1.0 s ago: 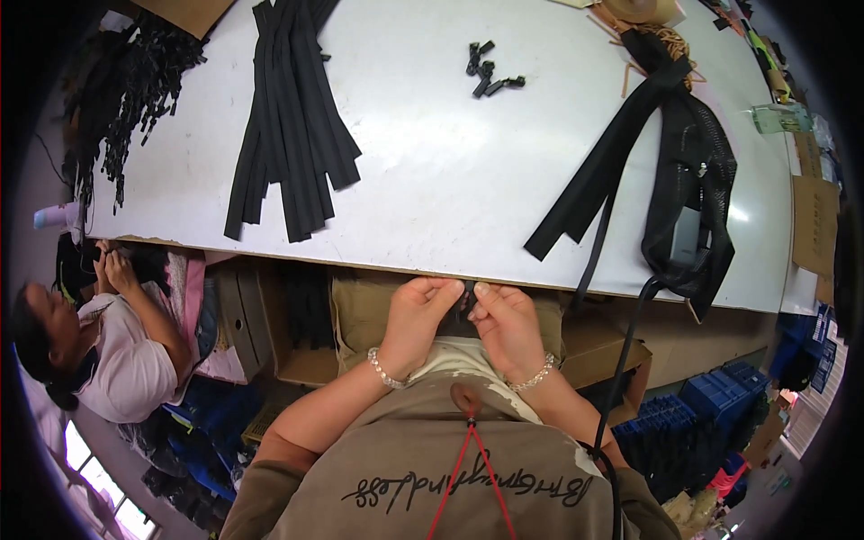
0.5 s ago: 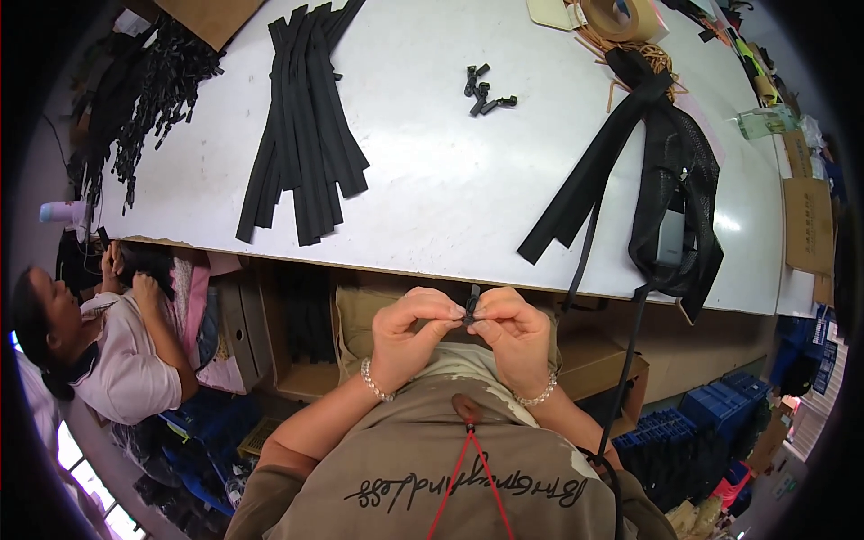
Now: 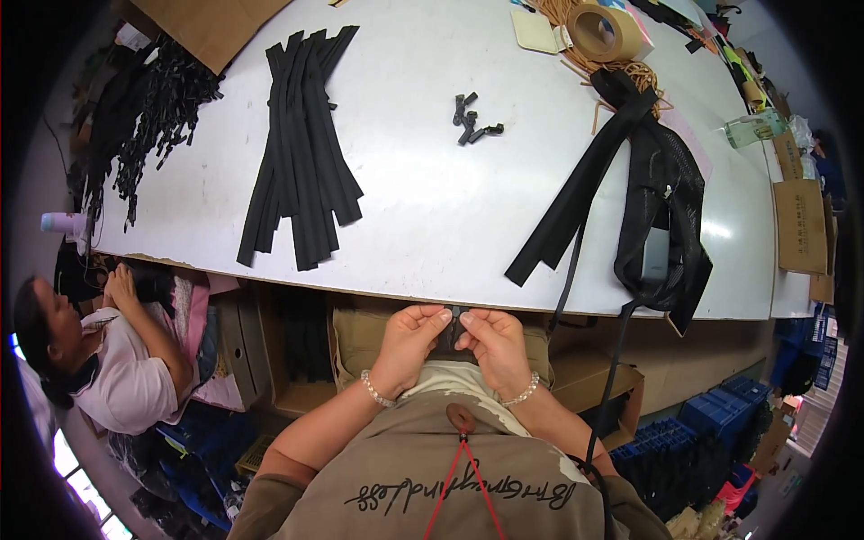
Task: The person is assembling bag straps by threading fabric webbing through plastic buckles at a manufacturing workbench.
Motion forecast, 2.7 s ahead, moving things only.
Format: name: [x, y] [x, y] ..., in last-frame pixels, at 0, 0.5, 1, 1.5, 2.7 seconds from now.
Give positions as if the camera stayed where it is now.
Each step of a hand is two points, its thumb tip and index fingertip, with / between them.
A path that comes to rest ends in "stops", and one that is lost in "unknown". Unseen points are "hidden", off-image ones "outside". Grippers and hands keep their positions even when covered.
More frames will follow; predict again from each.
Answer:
black webbing strap with plastic buckle: [452, 335] [448, 337] [451, 372] [449, 402] [460, 345]
left hand: [447, 315]/[450, 313] [445, 316]/[457, 314] [465, 349]/[460, 343] [461, 358]/[456, 359] [448, 287]/[447, 305]
right hand: [468, 318]/[464, 320] [462, 327]/[463, 328] [472, 354]/[449, 329] [462, 371]/[448, 370] [452, 310]/[440, 320]

